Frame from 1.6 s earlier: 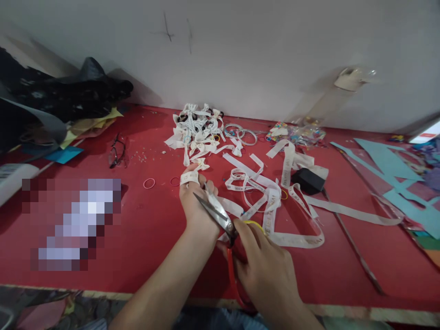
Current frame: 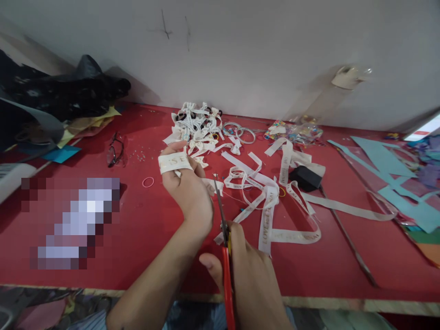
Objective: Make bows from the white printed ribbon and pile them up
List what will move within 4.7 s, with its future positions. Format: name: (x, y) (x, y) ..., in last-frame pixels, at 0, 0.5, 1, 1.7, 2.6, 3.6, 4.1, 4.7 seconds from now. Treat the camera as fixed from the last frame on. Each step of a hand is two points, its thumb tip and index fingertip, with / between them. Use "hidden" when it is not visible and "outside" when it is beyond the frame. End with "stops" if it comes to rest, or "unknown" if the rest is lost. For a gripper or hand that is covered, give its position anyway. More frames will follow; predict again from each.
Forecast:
red and yellow handled scissors: (226, 235) (244, 223) (258, 213) (250, 161) stops
white printed ribbon piece: (174, 162) (172, 163) (172, 157) (199, 179) (212, 187) (214, 190) (218, 199) (185, 176)
left hand: (195, 160)/(186, 145) (190, 158)/(183, 146) (191, 151)/(187, 146) (212, 170)/(219, 167) (211, 200)/(229, 190) (207, 204)/(208, 207) (217, 208)/(214, 213) (194, 159)/(201, 167)
right hand: (200, 249)/(220, 235) (233, 217)/(230, 218) (239, 208)/(241, 211) (211, 207)/(200, 202) (217, 202)/(214, 202) (216, 198)/(225, 176) (230, 186)/(230, 190) (205, 206)/(203, 207)

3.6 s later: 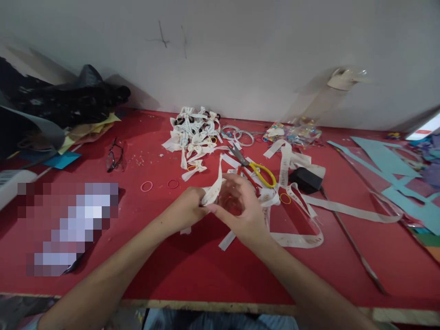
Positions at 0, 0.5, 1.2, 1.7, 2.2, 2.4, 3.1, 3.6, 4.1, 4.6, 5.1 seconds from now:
white printed ribbon piece: (212, 193) (216, 202) (182, 180) (186, 178) (180, 174) (172, 171) (201, 190) (200, 189) (199, 186) (199, 188) (194, 183)
small red hair elastic: hidden hidden hidden hidden (230, 183) (229, 186) (235, 181) (220, 187) (244, 174) (242, 178) (241, 181)
left hand: (205, 208)/(206, 211) (216, 211)/(213, 217) (191, 163)/(198, 171) (199, 170)/(201, 175) (192, 172)/(197, 165) (190, 167)/(195, 159) (216, 193)/(220, 190) (217, 192)/(218, 189) (215, 189)/(214, 187) (216, 192)/(216, 189) (210, 181)/(213, 180)
right hand: (213, 202)/(222, 179) (227, 189)/(227, 193) (203, 210)/(201, 211) (226, 204)/(218, 205) (232, 182)/(244, 186) (230, 184)/(242, 186) (236, 184)/(240, 183) (223, 192)/(219, 188) (253, 169)/(248, 171) (238, 179)/(236, 165) (240, 178)/(238, 177)

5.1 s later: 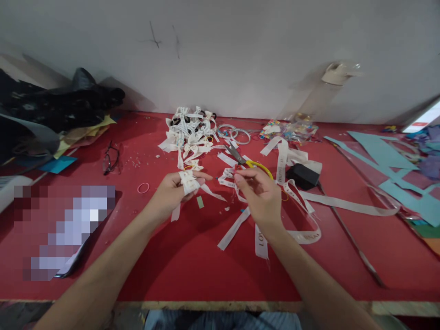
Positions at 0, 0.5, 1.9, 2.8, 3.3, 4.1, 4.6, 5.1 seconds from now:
white printed ribbon piece: (190, 182) (189, 182) (198, 187) (190, 190) (197, 195) (193, 190) (203, 196) (201, 192)
small red hair elastic: (236, 180) (228, 178) (217, 183) (230, 181) (230, 183) (226, 180) (224, 185) (223, 182)
left hand: (205, 181)/(209, 179) (206, 183)/(210, 172) (212, 187)/(217, 185) (205, 186)/(215, 181) (210, 194)/(223, 188) (203, 187)/(217, 180) (204, 193)/(222, 189) (201, 190)/(214, 186)
right hand: (236, 176)/(234, 176) (233, 179)/(232, 176) (220, 183)/(218, 183) (229, 182)/(229, 180) (230, 181)/(232, 182) stops

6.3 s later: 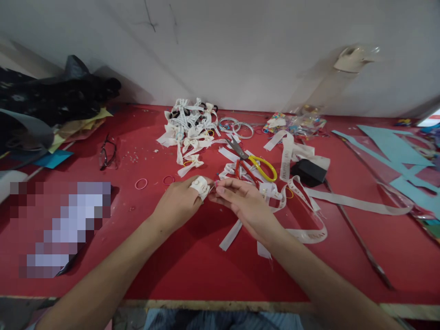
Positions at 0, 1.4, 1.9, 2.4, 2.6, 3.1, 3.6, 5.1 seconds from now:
white printed ribbon piece: (201, 187) (190, 182) (198, 191) (195, 196) (196, 194) (189, 181) (196, 186) (202, 189)
small red hair elastic: (217, 184) (223, 183) (230, 196) (233, 192) (229, 189) hidden hidden hidden
left hand: (198, 190)/(211, 184) (204, 170)/(218, 168) (213, 186)/(223, 174) (211, 196)/(222, 182) (213, 193)/(223, 192) (203, 170)/(211, 176) (207, 171)/(220, 179) (211, 176)/(223, 189)
right hand: (219, 186)/(217, 186) (234, 186)/(221, 188) (241, 200)/(218, 202) (237, 194)/(222, 196) (236, 190)/(225, 192) (226, 197)/(221, 197) (207, 224)/(201, 227) (211, 197)/(206, 194)

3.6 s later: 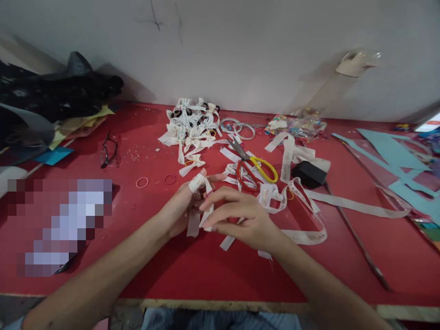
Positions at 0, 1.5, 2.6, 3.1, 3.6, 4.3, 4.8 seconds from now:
white printed ribbon piece: (198, 185) (204, 188) (204, 188) (203, 188) (208, 193) (204, 189) (204, 191)
left hand: (209, 171)/(222, 179) (214, 176)/(225, 189) (216, 179)/(223, 189) (216, 177)/(216, 195) (225, 184)/(220, 203) (216, 179)/(216, 197) (214, 180)/(225, 187)
right hand: (209, 224)/(204, 227) (213, 197)/(208, 193) (211, 198)/(207, 200) (215, 197)/(207, 195) (219, 195)/(214, 202) (213, 200)/(205, 198) (213, 199)/(210, 197)

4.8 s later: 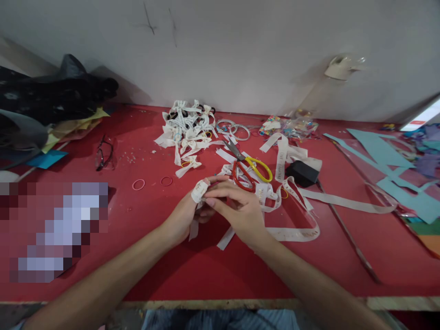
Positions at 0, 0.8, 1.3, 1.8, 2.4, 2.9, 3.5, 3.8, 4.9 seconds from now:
white printed ribbon piece: (200, 192) (200, 189) (201, 196) (204, 203) (200, 196) (199, 195) (205, 196) (199, 191) (196, 189)
left hand: (210, 180)/(221, 187) (214, 192)/(218, 181) (219, 200)/(225, 171) (223, 208)/(231, 183) (214, 192)/(225, 175) (213, 196)/(220, 170) (213, 193)/(216, 159) (214, 188)/(215, 159) (206, 181)/(211, 161)
right hand: (209, 199)/(206, 197) (202, 235)/(209, 255) (214, 194)/(209, 193) (207, 198)/(208, 208) (206, 202)/(207, 206) (205, 206)/(208, 195) (204, 207)/(210, 208) (204, 205)/(208, 210) (207, 203)/(205, 213)

